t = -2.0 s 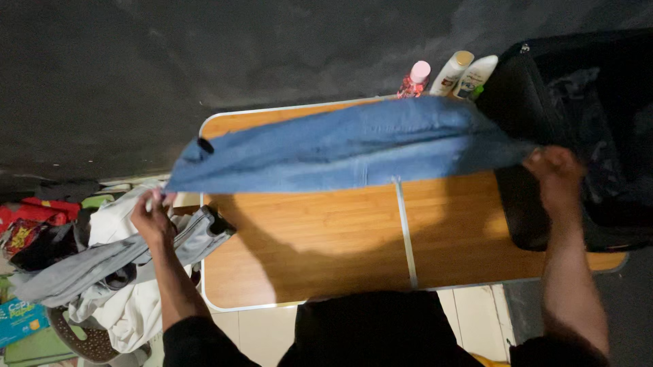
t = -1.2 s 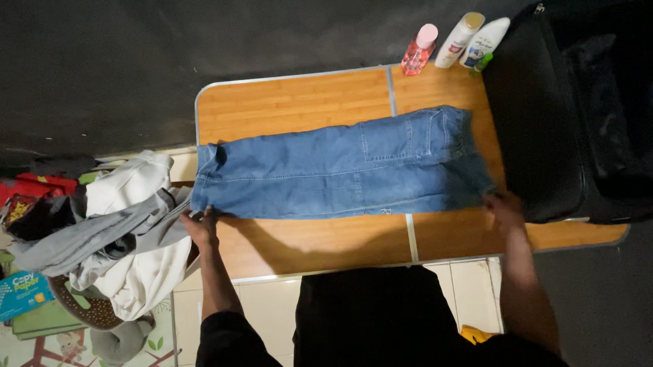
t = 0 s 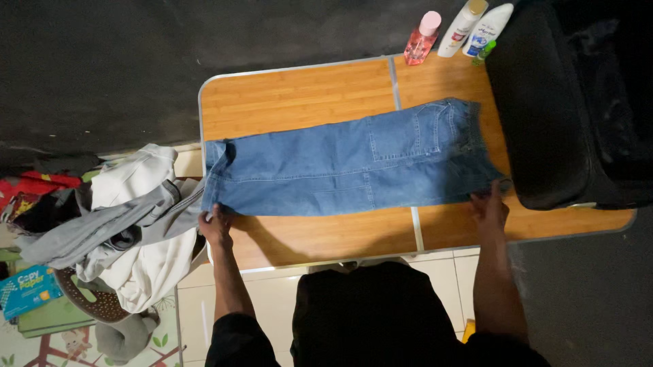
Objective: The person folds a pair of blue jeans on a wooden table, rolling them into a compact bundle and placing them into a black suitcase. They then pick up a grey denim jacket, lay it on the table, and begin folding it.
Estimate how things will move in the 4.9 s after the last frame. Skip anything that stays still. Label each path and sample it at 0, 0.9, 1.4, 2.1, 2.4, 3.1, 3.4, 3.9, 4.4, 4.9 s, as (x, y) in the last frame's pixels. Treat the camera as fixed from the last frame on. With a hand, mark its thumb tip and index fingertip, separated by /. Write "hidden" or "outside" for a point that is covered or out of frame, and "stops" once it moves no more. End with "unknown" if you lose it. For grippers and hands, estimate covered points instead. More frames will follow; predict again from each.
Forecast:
left hand: (216, 205)/(209, 207) (231, 148)/(225, 143) (225, 154)/(224, 151) (203, 145)/(203, 151) (202, 141)/(199, 137) (214, 160)/(198, 161) (211, 163)/(206, 167) (216, 163)/(209, 168) (206, 167)/(195, 170) (206, 197)/(190, 204)
right hand: (496, 182)/(480, 192) (415, 156)/(416, 150) (345, 130)/(342, 113) (355, 135)/(356, 133) (352, 131)/(355, 127) (415, 118)/(416, 108) (454, 131)/(466, 127) (429, 132)/(439, 132) (439, 126)/(444, 128) (483, 168)/(480, 183)

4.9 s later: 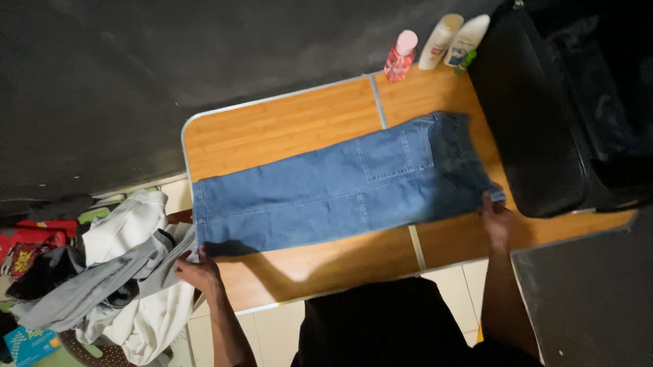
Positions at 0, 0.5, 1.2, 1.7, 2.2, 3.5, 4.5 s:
blue jeans: (342, 190) (343, 187) (346, 184) (348, 193) (346, 187) (373, 185) (376, 183)
left hand: (203, 243)/(188, 253) (194, 235)/(190, 245) (222, 237)/(225, 246) (218, 242)/(206, 247) (214, 236)/(205, 230) (304, 230)/(304, 210) (294, 226)/(291, 212)
right hand: (483, 190)/(481, 205) (481, 191)/(478, 199) (481, 187)/(483, 192) (477, 191)/(488, 184) (485, 190)/(516, 180) (461, 190)/(473, 180) (331, 202)/(338, 192)

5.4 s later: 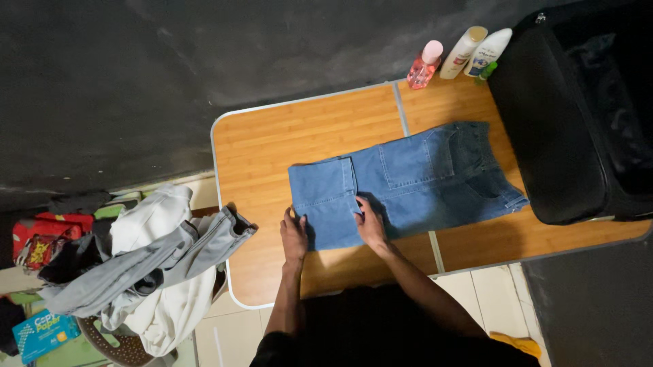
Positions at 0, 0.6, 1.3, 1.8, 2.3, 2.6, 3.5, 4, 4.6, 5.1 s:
left hand: (303, 218)/(289, 207) (303, 222)/(294, 205) (297, 214)/(292, 207) (297, 214)/(292, 207) (310, 211)/(306, 206) (311, 211)/(306, 209) (299, 208)/(299, 216) (302, 201)/(299, 212) (302, 204)/(298, 212) (316, 190)/(308, 183)
right hand: (355, 214)/(358, 197) (352, 214)/(362, 196) (351, 207)/(360, 195) (361, 199)/(368, 196) (383, 198)/(388, 189) (371, 202)/(376, 189) (364, 206)/(368, 193) (360, 205)/(367, 190) (354, 214)/(358, 190) (354, 207)/(357, 192)

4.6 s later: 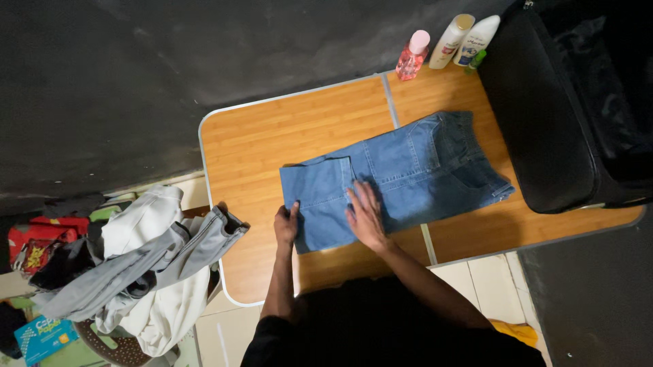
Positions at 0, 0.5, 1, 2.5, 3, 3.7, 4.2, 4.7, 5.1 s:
blue jeans: (392, 181) (397, 180) (409, 174) (381, 182) (368, 183) (365, 176) (379, 166) (386, 171) (380, 179)
left hand: (296, 204)/(292, 212) (309, 190)/(300, 183) (363, 192)/(364, 187) (313, 191)/(310, 200) (308, 200)/(296, 191) (318, 183)/(301, 172) (420, 176)/(398, 157) (384, 183)/(380, 163) (378, 205)/(361, 182)
right hand: (348, 212)/(350, 189) (347, 206)/(351, 190) (390, 195)/(396, 184) (368, 215)/(368, 193) (377, 212)/(376, 192) (405, 196)/(414, 181) (426, 189)/(420, 184) (416, 196)/(422, 196) (414, 200)/(434, 194)

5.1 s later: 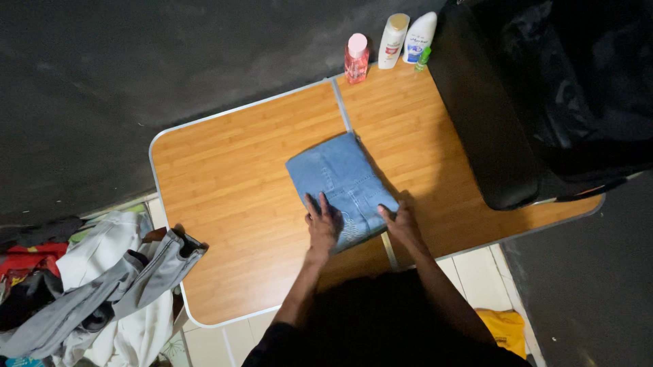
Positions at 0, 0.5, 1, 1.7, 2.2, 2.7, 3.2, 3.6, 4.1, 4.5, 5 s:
blue jeans: (342, 189) (344, 200) (337, 196) (335, 198) (339, 199) (323, 149) (328, 182) (327, 181) (329, 185) stops
left hand: (341, 215)/(321, 194) (301, 195)/(292, 189) (295, 209)/(282, 197) (284, 177)/(279, 180) (293, 178)/(294, 193) (268, 152)/(263, 149) (299, 232)/(304, 221) (300, 214)/(300, 192) (316, 215)/(304, 198) (321, 216)/(313, 195) (335, 232)/(334, 209)
right hand: (378, 207)/(399, 197) (382, 177)/(398, 177) (369, 167)/(377, 164) (374, 158)/(380, 162) (366, 165)/(381, 176) (372, 140)/(382, 124) (387, 201)/(377, 191) (374, 181)/(373, 164) (360, 192)/(367, 171) (352, 195)/(354, 174) (349, 226)/(349, 200)

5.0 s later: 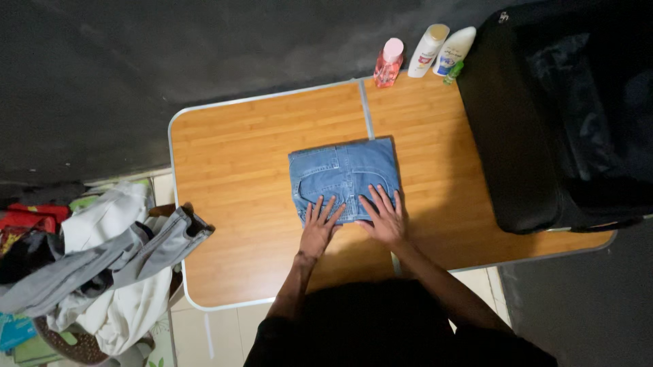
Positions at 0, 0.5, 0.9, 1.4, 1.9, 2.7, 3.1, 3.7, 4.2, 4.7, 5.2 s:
left hand: (342, 227)/(344, 204) (335, 222)/(338, 207) (333, 218)/(332, 211) (324, 205)/(333, 198) (322, 204)/(338, 191) (343, 200)/(345, 182) (341, 200)/(343, 182) (345, 209)/(334, 185) (341, 209)/(333, 185) (339, 205)/(334, 194) (340, 202)/(334, 190)
right hand: (357, 223)/(361, 197) (362, 224)/(364, 205) (365, 218)/(363, 206) (365, 204)/(365, 196) (362, 194)/(367, 192) (361, 188)/(364, 177) (352, 204)/(357, 180) (359, 207)/(362, 182) (355, 208)/(356, 187) (356, 207)/(361, 185) (355, 201)/(352, 181)

